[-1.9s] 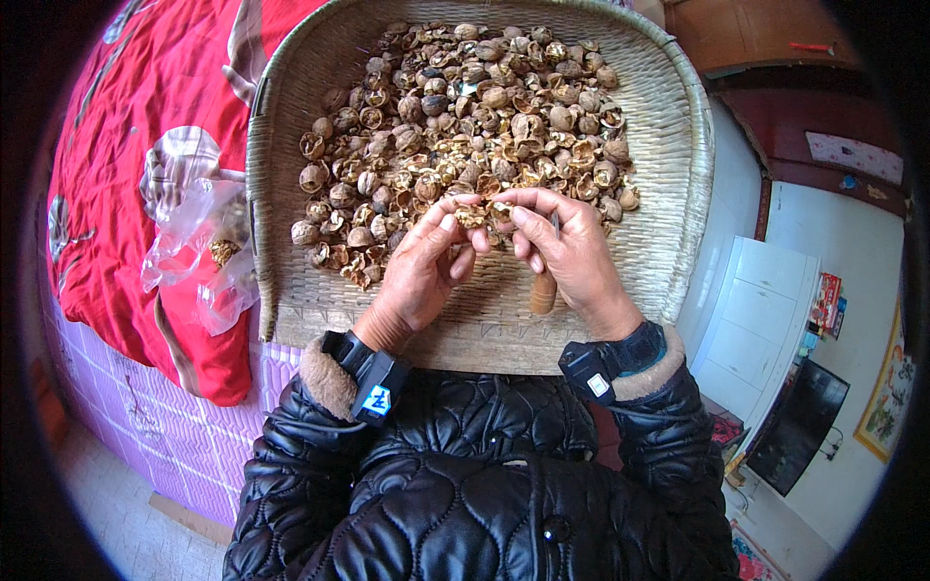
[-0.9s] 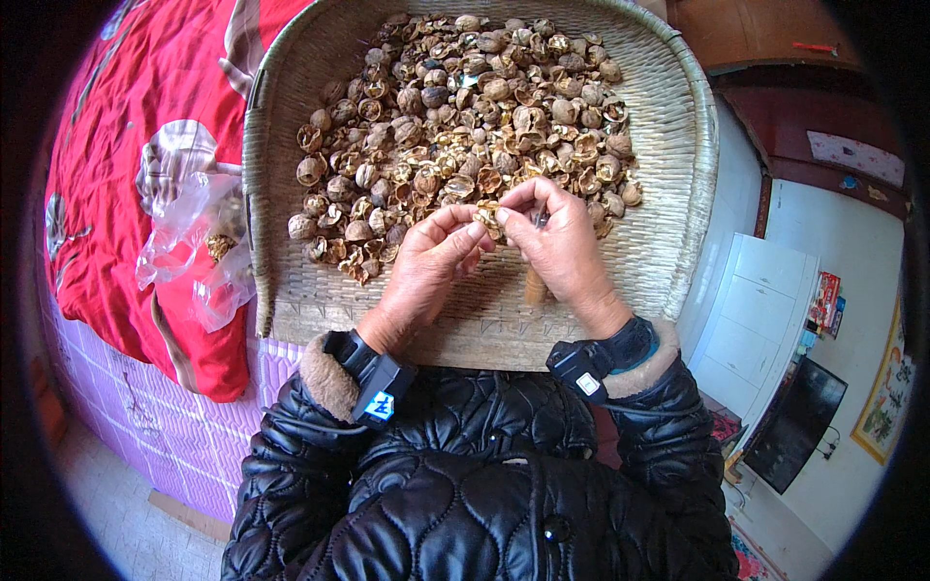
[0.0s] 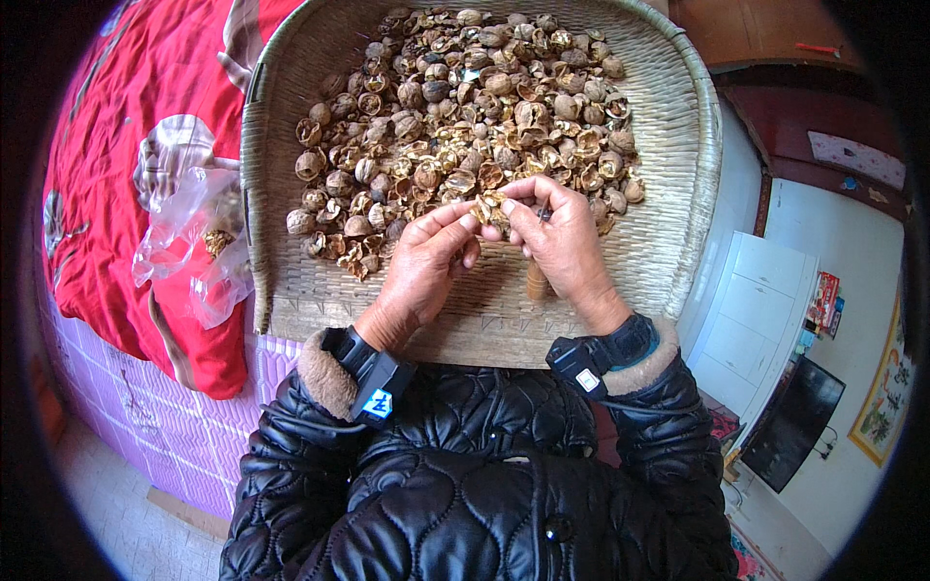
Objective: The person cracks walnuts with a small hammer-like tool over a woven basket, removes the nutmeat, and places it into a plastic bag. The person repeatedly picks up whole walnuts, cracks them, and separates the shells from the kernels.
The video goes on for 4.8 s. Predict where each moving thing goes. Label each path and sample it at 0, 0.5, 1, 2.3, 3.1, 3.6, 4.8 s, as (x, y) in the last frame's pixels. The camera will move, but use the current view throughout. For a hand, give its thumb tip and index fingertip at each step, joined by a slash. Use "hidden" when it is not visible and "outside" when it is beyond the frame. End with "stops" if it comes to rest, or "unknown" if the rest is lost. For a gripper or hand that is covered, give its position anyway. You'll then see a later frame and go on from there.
wooden-handled walnut tool: (541, 253) (550, 250) (547, 268) (549, 265) (505, 256) (521, 250) (529, 246)
cracked walnut: (490, 212) (490, 208) (506, 209) (472, 224) (459, 236) (489, 218) (464, 228)
left hand: (471, 216)/(485, 211) (471, 216)/(489, 209) (471, 221)/(491, 202) (429, 191)/(476, 174) (407, 184)/(480, 172) (462, 208)/(481, 198) (410, 183)/(475, 166)
right hand: (504, 206)/(502, 201) (518, 196)/(513, 194) (529, 200)/(517, 200) (512, 208)/(504, 211) (468, 255)/(474, 232) (505, 226)/(484, 202) (489, 239)/(486, 208)

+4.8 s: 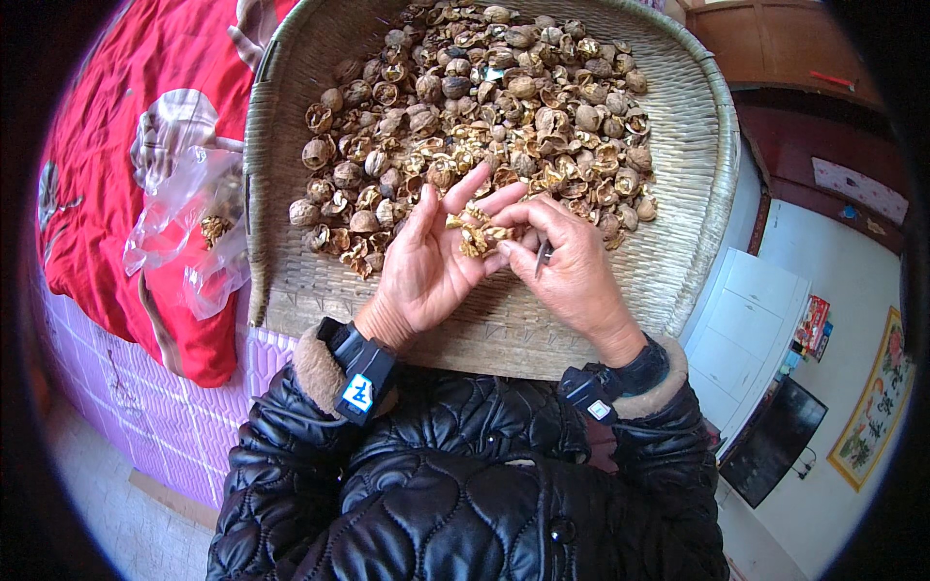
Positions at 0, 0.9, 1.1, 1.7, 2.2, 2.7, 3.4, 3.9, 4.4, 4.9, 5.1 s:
wooden-handled walnut tool: (543, 259) (558, 288) (553, 292) (555, 294) (557, 308) (573, 301) (486, 169) (436, 164) (452, 163) (498, 211) (502, 240)
cracked walnut: (478, 234) (519, 231) (511, 238) (435, 254) hidden hidden hidden hidden hidden hidden hidden
cracked walnut piece: hidden hidden hidden hidden hidden hidden hidden hidden (419, 159) (450, 189) (469, 202)
left hand: (425, 182)/(492, 170) (437, 186)/(503, 171) (450, 198)/(498, 168) (414, 207)/(454, 216) (168, 248)/(179, 258) (166, 251)/(181, 268) (371, 229)/(379, 205) (391, 226)/(387, 228) (386, 192)/(392, 177) (435, 190)/(445, 176) (458, 199)/(474, 192)
right hand: (503, 248)/(503, 216) (536, 226)/(516, 212) (522, 240)/(504, 229) (507, 257)/(490, 230) (510, 266)/(490, 245) (523, 256)/(506, 240) (472, 160)/(469, 150) (442, 146)/(437, 148) (440, 159)/(430, 145) (447, 205)/(449, 185) (470, 214)/(467, 197)

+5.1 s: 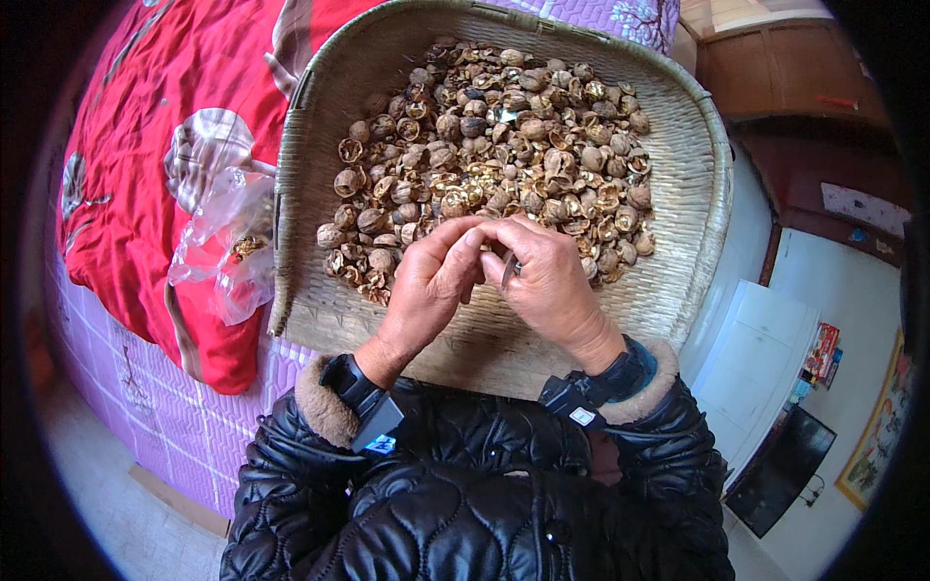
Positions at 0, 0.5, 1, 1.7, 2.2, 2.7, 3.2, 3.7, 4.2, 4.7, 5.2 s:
wooden-handled walnut tool: (510, 272) (557, 311) (562, 323) (537, 289) (566, 308) (559, 319) (553, 316) (551, 307) (549, 299) stops
cracked walnut piece: (482, 237) (518, 264) (524, 269) (507, 261) (493, 259) (539, 266) (521, 263) stops
left hand: (473, 235)/(487, 228) (496, 247)/(523, 248) (481, 239)/(503, 238) (488, 243)/(503, 244) (467, 237)/(495, 244) (487, 243)/(499, 234) (512, 271)/(514, 254) (513, 275)/(511, 269) (510, 272)/(510, 270) (511, 271)/(511, 271) (509, 275)/(502, 271)
right hand: (483, 248)/(481, 233) (531, 248)/(516, 248) (535, 257)/(521, 260) (517, 268)/(525, 264) (521, 270)/(518, 263) (539, 270)/(520, 248) (534, 265)/(519, 250) (527, 274)/(512, 252) stops

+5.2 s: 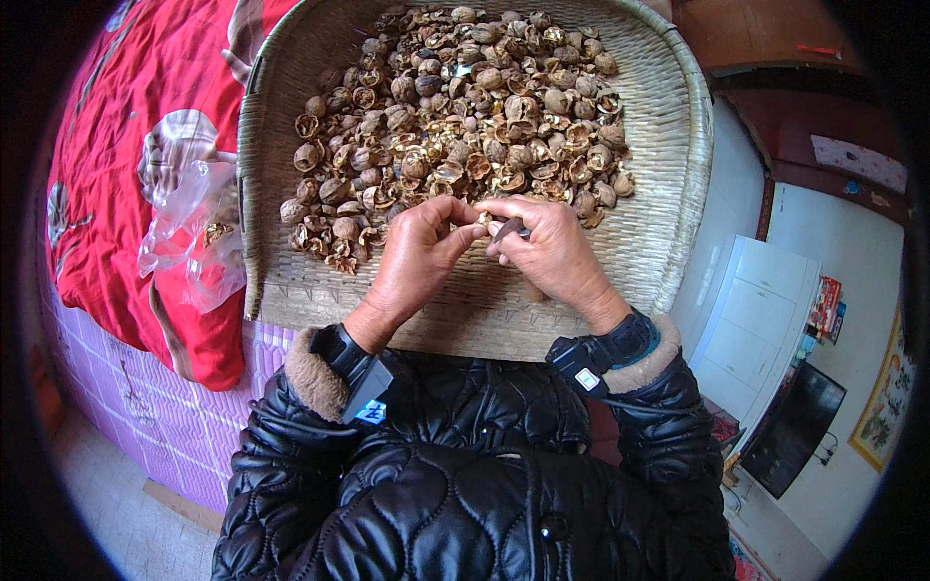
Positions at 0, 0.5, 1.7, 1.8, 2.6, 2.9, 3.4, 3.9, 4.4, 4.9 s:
wooden-handled walnut tool: (522, 248) (523, 250) (526, 253) (526, 253) (520, 246) (529, 258) (537, 258) (521, 230) (526, 251) (533, 263)
cracked walnut piece: (484, 219) (483, 221) (482, 219) (482, 217) (480, 214) (485, 216) (486, 216) (484, 215) (483, 213) (463, 209)
left hand: (479, 229)/(471, 226) (479, 232)/(471, 229) (472, 225)/(469, 226) (472, 228)/(467, 226) (469, 231)/(460, 220) (472, 231)/(463, 229) (448, 212)/(453, 207) (480, 215)/(485, 217) (462, 203)/(472, 209) (447, 195)/(468, 195)
right hand: (498, 231)/(481, 210) (500, 227)/(478, 213) (501, 227)/(475, 209) (499, 226)/(476, 210) (493, 225)/(472, 205) (497, 231)/(477, 211) (509, 227)/(480, 204) (494, 228)/(471, 203) (490, 231)/(473, 204) (511, 200)/(500, 204)

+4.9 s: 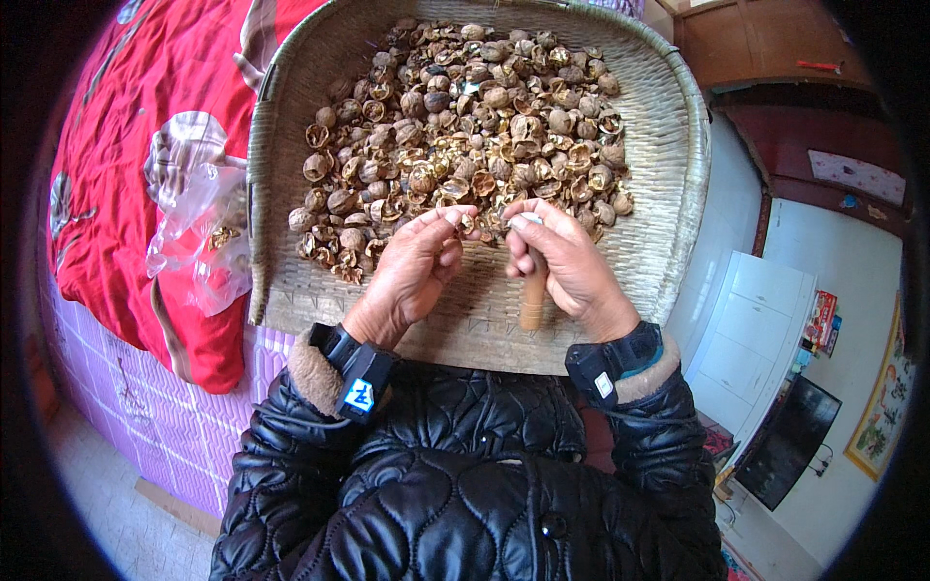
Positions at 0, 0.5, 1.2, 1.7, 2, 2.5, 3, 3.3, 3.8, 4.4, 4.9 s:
wooden-handled walnut tool: (535, 277) (520, 229) (502, 232) (492, 225) (509, 220) (539, 216) (501, 234) (544, 208) (558, 217) (541, 237) (522, 236)
left hand: (454, 210)/(473, 210) (448, 205)/(467, 209) (457, 209)/(488, 208) (449, 209)/(480, 211) (451, 206)/(482, 214) (422, 195)/(476, 192) (445, 208)/(480, 190) (444, 210)/(477, 196) (195, 238)/(220, 244) (166, 252)/(179, 258) (355, 175)/(362, 156)
right hand: (515, 217)/(504, 220) (499, 231)/(486, 218) (476, 240)/(502, 227) (466, 236)/(482, 219) (475, 235)/(488, 210) (523, 223)/(525, 205) (480, 237)/(482, 221) (510, 217)/(511, 211) (537, 229)/(538, 205) (517, 250)/(522, 225) (495, 248)/(498, 222)

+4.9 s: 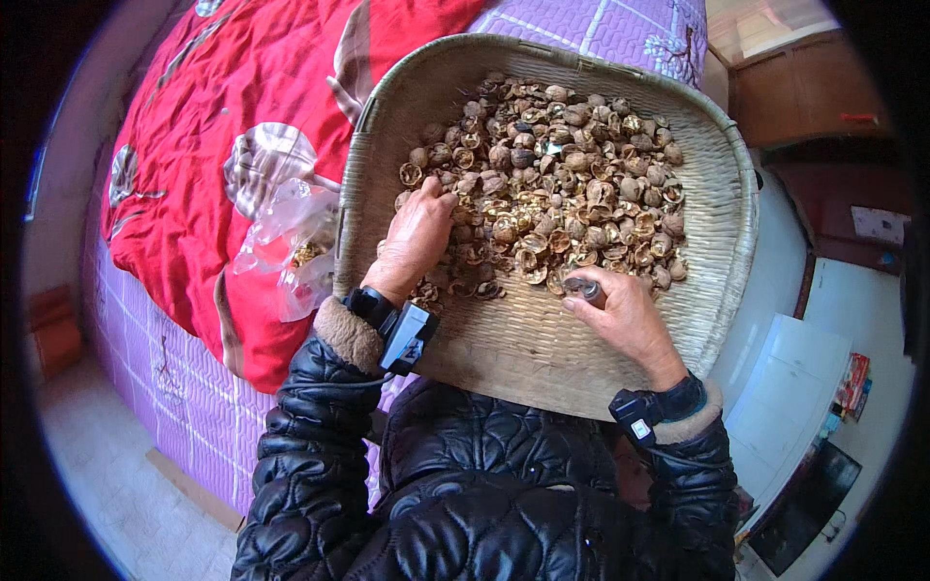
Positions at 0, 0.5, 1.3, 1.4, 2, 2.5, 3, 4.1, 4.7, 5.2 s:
wooden-handled walnut tool: (590, 292) (580, 273) (605, 290) (604, 281) (593, 289) (596, 288) (601, 292) (589, 295) (594, 296) (584, 303)
cracked walnut half: hidden (531, 260) (553, 279) (554, 279) (565, 287) (562, 289) (565, 287) (561, 293) (533, 288) (534, 295)
left hand: (441, 215)/(448, 198) (519, 254)/(526, 239) (540, 274)/(548, 265) (540, 274)/(547, 265) (557, 281)/(563, 284) (555, 287)/(564, 285) (538, 272)/(552, 275) (541, 292)/(542, 294) (511, 243)/(563, 250) (512, 248)/(561, 247)
right hand: (566, 301)/(570, 278) (543, 286)/(548, 260) (575, 282)/(568, 271) (574, 282)/(570, 265) (563, 302)/(570, 273) (562, 302)/(569, 276) (567, 308)/(570, 278) (579, 307)/(577, 278) (572, 294)/(568, 279) (561, 298)/(551, 282)

